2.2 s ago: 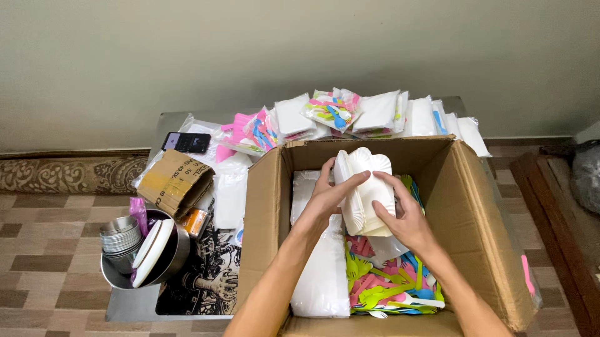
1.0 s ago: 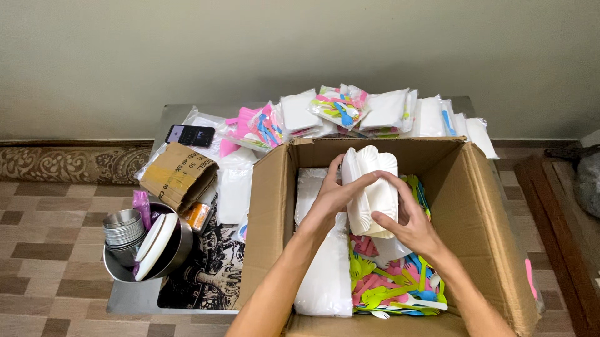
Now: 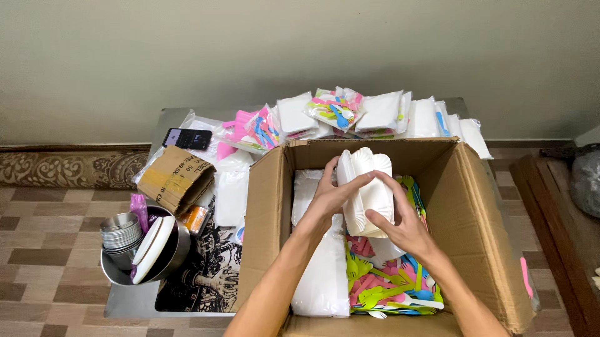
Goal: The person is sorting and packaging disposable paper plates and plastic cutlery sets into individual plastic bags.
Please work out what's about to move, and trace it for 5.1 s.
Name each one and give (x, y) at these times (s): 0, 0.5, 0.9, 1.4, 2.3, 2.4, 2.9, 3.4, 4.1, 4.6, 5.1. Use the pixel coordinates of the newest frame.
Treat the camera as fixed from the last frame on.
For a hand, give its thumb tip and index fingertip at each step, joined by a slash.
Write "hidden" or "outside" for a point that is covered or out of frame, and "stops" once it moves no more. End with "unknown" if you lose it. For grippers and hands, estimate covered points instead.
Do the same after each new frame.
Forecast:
left hand: (378, 174)/(342, 156) (380, 172)/(342, 156) (380, 173)/(342, 156) (378, 176)/(342, 156) (374, 176)/(339, 156) (375, 176)/(340, 157) (376, 177)/(340, 156) (373, 173)/(341, 155) (367, 168)/(343, 155) stops
right hand: (365, 211)/(374, 171) (372, 208)/(377, 172) (373, 204)/(377, 170) (366, 210)/(374, 172) (377, 206)/(374, 175) (374, 206)/(373, 176) (376, 201)/(376, 176) (376, 205)/(374, 173) (378, 206)/(380, 169) (374, 214)/(381, 169) (373, 215)/(380, 170)

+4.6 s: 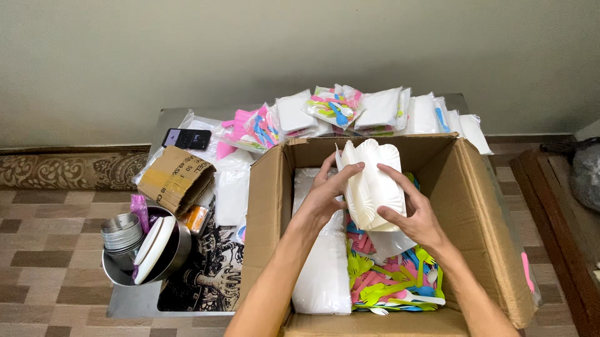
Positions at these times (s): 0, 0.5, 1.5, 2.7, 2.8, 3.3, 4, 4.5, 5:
stack of white paper plates: (372, 184) (371, 184) (365, 187) (346, 197) (345, 196) (337, 194) (379, 181) (369, 193) (346, 197)
left hand: (365, 164)/(342, 151) (363, 164)/(340, 151) (373, 170)/(338, 153) (343, 159)/(344, 158) (332, 161)/(338, 156) (323, 155)/(327, 161) (401, 198)/(389, 151) (387, 192)/(385, 148) (339, 178)/(348, 151)
right hand: (375, 210)/(380, 166) (373, 212)/(379, 167) (378, 199)/(377, 169) (351, 238)/(346, 206) (350, 239)/(345, 209) (355, 233)/(350, 204) (374, 204)/(351, 203) (367, 208)/(355, 220) (358, 216)/(355, 220)

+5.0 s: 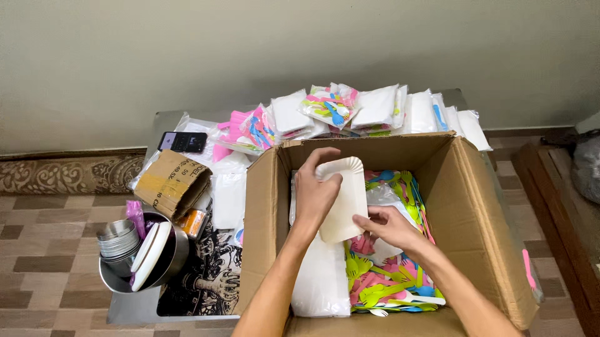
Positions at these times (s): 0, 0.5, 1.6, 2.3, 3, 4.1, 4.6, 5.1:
stack of white paper plates: (342, 199) (332, 254) (327, 267) stops
clear plastic bag with white napkin: (389, 211) (389, 211) (381, 220) (373, 190) (367, 225) (371, 231) (374, 221) (370, 215)
left hand: (334, 180)/(343, 152) (336, 185)/(338, 185) (341, 187)/(340, 191) (365, 177)/(363, 186) (369, 206)/(376, 209) (364, 209)/(363, 215) (367, 204)/(362, 213) (365, 205)/(353, 212)
right hand: (355, 217)/(353, 221) (346, 253)/(343, 251) (398, 217)/(397, 221) (402, 193)/(402, 178) (374, 195)/(372, 183) (375, 202)/(376, 198) (385, 194)/(384, 193) (385, 195)/(384, 192)

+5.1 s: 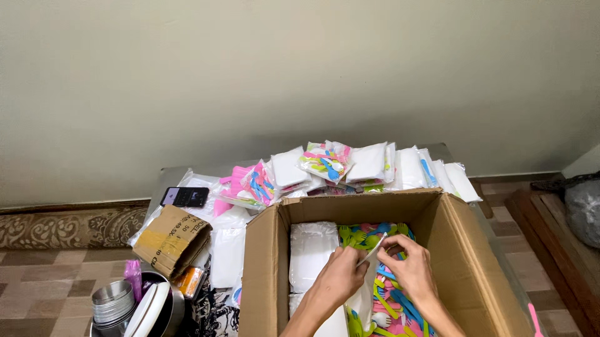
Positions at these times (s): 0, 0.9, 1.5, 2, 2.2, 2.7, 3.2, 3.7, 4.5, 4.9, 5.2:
clear plastic bag with white napkin: (366, 278) (376, 248) (372, 244) (368, 242) (369, 269) (368, 302) (363, 287) (369, 293) (373, 283) (373, 259) (380, 266)
left hand: (361, 264)/(350, 271) (352, 251)/(357, 249) (334, 250)/(349, 235) (341, 234)/(334, 222) (359, 237)/(341, 203) (383, 265)/(385, 258) (369, 245)/(373, 248) (373, 244)/(375, 250) (362, 241)/(366, 246) (372, 243)/(379, 240) (392, 256)/(399, 254)
right hand: (381, 252)/(380, 249) (416, 233)/(408, 235) (417, 232)/(416, 226) (423, 233)/(420, 222) (409, 237)/(407, 223) (390, 248)/(391, 233) (385, 255)/(386, 249) (378, 255)/(376, 241) (377, 262)/(377, 258) (376, 265)/(370, 254) (384, 274)/(394, 288)

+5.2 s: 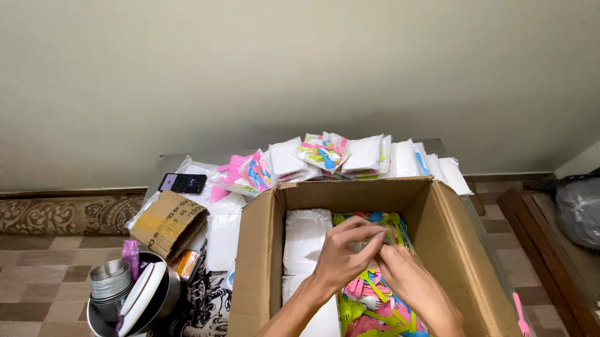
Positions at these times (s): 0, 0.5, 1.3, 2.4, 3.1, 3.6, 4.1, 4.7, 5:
clear plastic bag with white napkin: (370, 245) (357, 242) (342, 224) (364, 225) (388, 207) stops
left hand: (382, 233)/(388, 232) (392, 250)/(395, 247) (385, 243)/(377, 243) (413, 285)/(404, 263) (390, 243)/(378, 242) (383, 243)/(380, 247) (382, 246)/(387, 231) (373, 241)/(373, 239) (376, 248)/(377, 245)
right hand: (375, 255)/(384, 269) (354, 274)/(344, 241) (347, 243)/(341, 225) (360, 226)/(351, 210) (387, 233)/(383, 215) (379, 230)/(387, 217) (384, 236)/(387, 217) (376, 232)/(384, 210) (375, 233)/(377, 213)

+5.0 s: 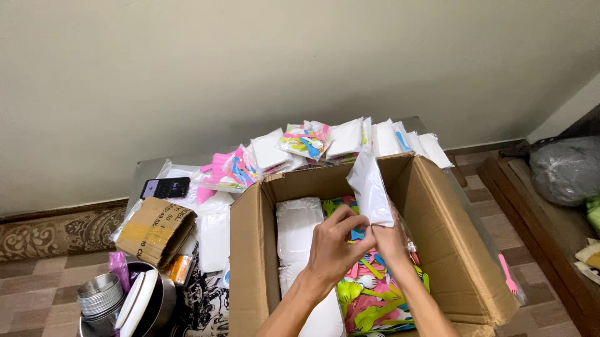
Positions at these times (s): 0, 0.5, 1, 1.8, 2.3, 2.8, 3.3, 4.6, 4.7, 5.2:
stack of white paper plates: (322, 315) (322, 315) (322, 315) (322, 315) (322, 315) (322, 315) (322, 315) (308, 301) (311, 296) (342, 264)
clear plastic bag with white napkin: (373, 190) (367, 188) (369, 185) (382, 187) (379, 190) (383, 190) (329, 207) (278, 204) (279, 202) (275, 201)
left hand: (368, 228)/(369, 225) (378, 237)/(375, 235) (383, 228)/(381, 222) (380, 227)/(374, 223) (379, 227)/(374, 229) (381, 233)/(377, 238) (324, 189)/(340, 185) (251, 185)/(279, 175) (251, 183)/(279, 174) (249, 185)/(259, 178)
right hand: (365, 214)/(366, 195) (371, 214)/(373, 202) (381, 222)/(381, 212) (375, 217)/(379, 197) (375, 201)/(379, 184) (360, 212)/(360, 186) (342, 234)/(325, 200) (320, 291)/(331, 288) (319, 284)/(326, 279) (357, 252)/(352, 243)

